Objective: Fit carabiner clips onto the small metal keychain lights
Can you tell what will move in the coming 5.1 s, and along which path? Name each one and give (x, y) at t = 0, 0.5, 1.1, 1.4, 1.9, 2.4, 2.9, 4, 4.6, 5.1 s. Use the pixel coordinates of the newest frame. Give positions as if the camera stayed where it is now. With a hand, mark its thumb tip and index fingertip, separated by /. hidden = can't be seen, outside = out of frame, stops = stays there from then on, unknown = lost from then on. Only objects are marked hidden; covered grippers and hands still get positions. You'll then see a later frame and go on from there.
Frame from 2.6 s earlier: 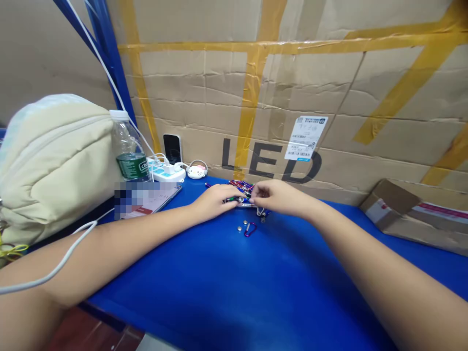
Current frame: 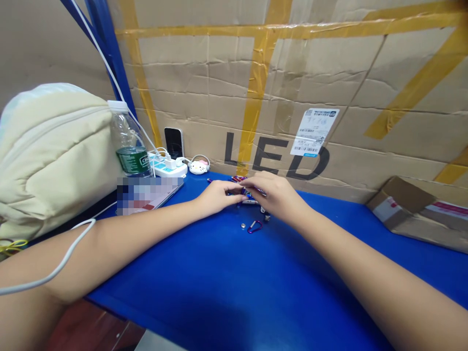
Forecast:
small metal keychain light: (234, 191) (233, 189) (234, 190) (234, 191) (234, 191) (236, 193) (237, 197) stops
silver button battery: (243, 225) (243, 225) (242, 228) (245, 188) hidden hidden hidden hidden hidden hidden
right hand: (249, 187)/(239, 187) (251, 224)/(251, 221) (250, 229)/(245, 230) (248, 191)/(248, 191) (253, 189)/(248, 191) (273, 222)/(267, 220) (250, 195)/(249, 195) (268, 211)/(262, 214) (266, 211)/(265, 213) (270, 202)/(265, 203)

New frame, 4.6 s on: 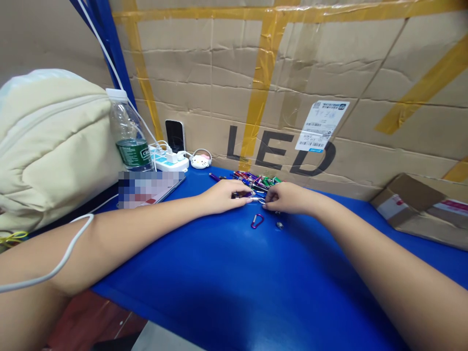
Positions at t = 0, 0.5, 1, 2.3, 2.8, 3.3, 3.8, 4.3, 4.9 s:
small metal end cap: (279, 225) (279, 225) (279, 225) (279, 225) hidden hidden hidden hidden (255, 185)
left hand: (249, 201)/(254, 196) (251, 201)/(254, 197) (251, 202)/(254, 197) (251, 205)/(256, 200) (252, 205)/(256, 199) (251, 204)/(256, 201) (251, 206)/(257, 207) (250, 202)/(253, 203) (251, 191)/(256, 189)
right hand: (269, 207)/(268, 208) (273, 197)/(267, 198) (276, 207)/(273, 210) (269, 207)/(275, 206) (269, 219)/(276, 218) (254, 201)/(255, 190) (253, 204)/(245, 189) (257, 197)/(248, 187) (254, 182)/(258, 184)

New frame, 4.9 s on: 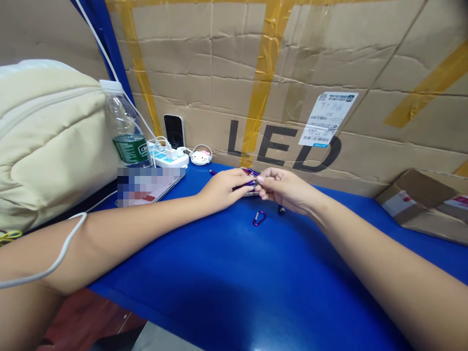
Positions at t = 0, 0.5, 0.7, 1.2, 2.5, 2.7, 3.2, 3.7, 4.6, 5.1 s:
purple carabiner clip: (259, 218) (259, 218) (259, 218) (259, 218) (259, 218) (256, 219) (258, 190) (253, 184) (252, 182) hidden
pile of colorful keychain lights: (258, 179) (258, 179) (258, 179) (258, 179) (258, 179) (258, 179) (258, 179) (258, 179) (258, 179) (271, 181)
left hand: (253, 188)/(259, 185) (254, 186)/(260, 187) (252, 185)/(258, 181) (249, 188)/(253, 184) (249, 189)/(252, 187) (251, 188)/(253, 185) (253, 186)/(250, 185) (249, 185)/(243, 191) (249, 191)/(247, 192) (245, 185)/(246, 178)
right hand: (256, 179)/(260, 181) (256, 179)/(257, 184) (256, 179)/(260, 186) (256, 182)/(259, 193) (249, 182)/(257, 200) (253, 217)/(274, 225) (256, 193)/(259, 195) (255, 194)/(257, 197) (253, 189)/(257, 187) (252, 188)/(256, 188)

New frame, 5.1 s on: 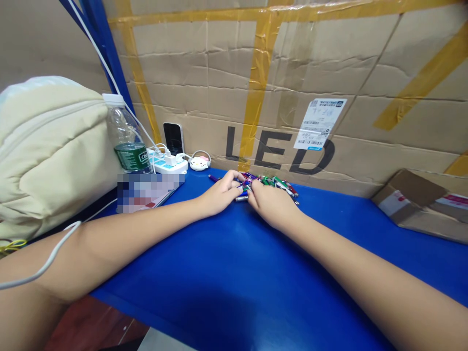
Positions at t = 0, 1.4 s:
pile of colorful keychain lights: (268, 184) (252, 187)
left hand: (243, 189)/(244, 183) (246, 199)/(252, 175)
right hand: (249, 192)/(253, 191) (267, 187)/(258, 173)

